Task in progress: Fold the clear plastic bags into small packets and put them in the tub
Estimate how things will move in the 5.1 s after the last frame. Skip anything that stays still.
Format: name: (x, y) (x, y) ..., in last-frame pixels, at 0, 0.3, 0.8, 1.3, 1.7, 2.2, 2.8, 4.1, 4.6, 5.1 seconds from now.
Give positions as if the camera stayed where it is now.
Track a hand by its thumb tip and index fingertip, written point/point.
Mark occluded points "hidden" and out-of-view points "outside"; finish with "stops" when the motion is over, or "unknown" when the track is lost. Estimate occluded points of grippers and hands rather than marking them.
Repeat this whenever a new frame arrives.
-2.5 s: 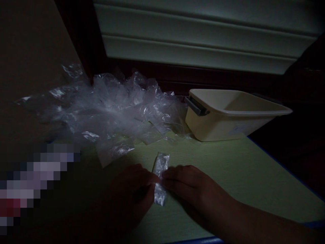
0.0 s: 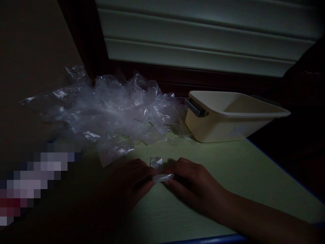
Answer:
clear plastic bag: (160, 172) (162, 173) (156, 175) (156, 181) (151, 189) (151, 186) (153, 188) (155, 185) (156, 168) (159, 169)
left hand: (150, 177)/(157, 177) (149, 172)/(149, 179) (146, 173)/(152, 161) (146, 175)/(152, 159) (145, 176)/(156, 165) (143, 176)/(140, 185) (148, 176)/(139, 186) (150, 174)/(151, 157) (150, 159)/(145, 172) (149, 162)/(147, 175)
right hand: (168, 181)/(161, 182) (168, 179)/(159, 167) (172, 177)/(159, 173) (166, 185)/(156, 177) (162, 193)/(151, 189) (163, 183)/(151, 182) (159, 175)/(157, 180) (158, 174)/(157, 181) (157, 163)/(160, 165) (158, 158)/(159, 163)

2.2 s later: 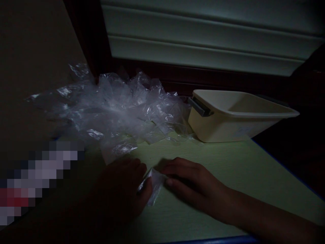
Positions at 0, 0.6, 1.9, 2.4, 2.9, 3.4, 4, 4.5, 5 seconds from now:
clear plastic bag: (154, 185) (156, 187) (158, 184) (159, 167) (162, 168) (244, 104) (232, 104) (216, 120) (213, 117)
left hand: (146, 175)/(143, 183) (151, 175)/(141, 185) (153, 173)/(154, 156) (154, 158)/(148, 171) (153, 161)/(150, 174) (182, 157)/(177, 171) (219, 120)/(228, 116) (212, 124)/(218, 124) (216, 126)/(222, 126)
right hand: (166, 182)/(154, 181) (162, 175)/(160, 179) (161, 173)/(161, 180) (160, 162)/(163, 164) (162, 157)/(163, 162) (260, 91)/(242, 102) (231, 94)/(228, 94) (213, 110)/(211, 110) (210, 112)/(209, 111)

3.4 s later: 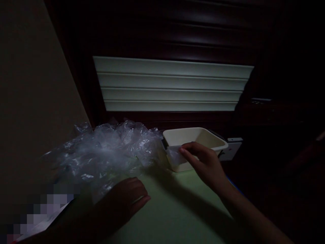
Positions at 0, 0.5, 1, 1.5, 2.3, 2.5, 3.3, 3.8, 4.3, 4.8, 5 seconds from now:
clear plastic bag: (175, 155) (194, 139) (190, 149) (188, 147) (174, 145) hidden hidden hidden hidden hidden hidden
clear plastic bag: hidden hidden hidden hidden hidden hidden (144, 152) (144, 159) (150, 184) (132, 193) (129, 190)
left hand: (145, 193)/(145, 204) (177, 158)/(182, 155) (176, 160)/(180, 159) (177, 162)/(182, 162) (175, 162)/(182, 155) (168, 162)/(174, 151) (132, 171)/(131, 166) (131, 168)/(130, 165) (135, 172)/(135, 165) (116, 156)/(118, 157) (118, 157)/(119, 157)
right hand: (179, 150)/(177, 153) (191, 133)/(191, 132) (186, 142)/(186, 141) (185, 143)/(185, 142) (178, 144)/(176, 141) (174, 137)/(170, 136) (141, 161)/(140, 154) (145, 155)/(146, 149) (150, 147)/(148, 150) (143, 153)/(142, 161) (155, 147)/(152, 151)

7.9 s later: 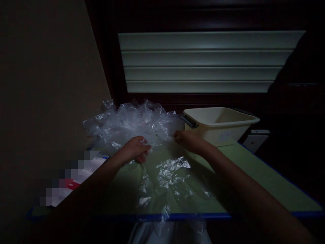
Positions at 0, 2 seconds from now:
clear plastic bag: (170, 180) (177, 167)
left hand: (151, 145)/(149, 145) (159, 182)/(163, 185)
right hand: (173, 141)/(173, 137) (171, 207)/(166, 201)

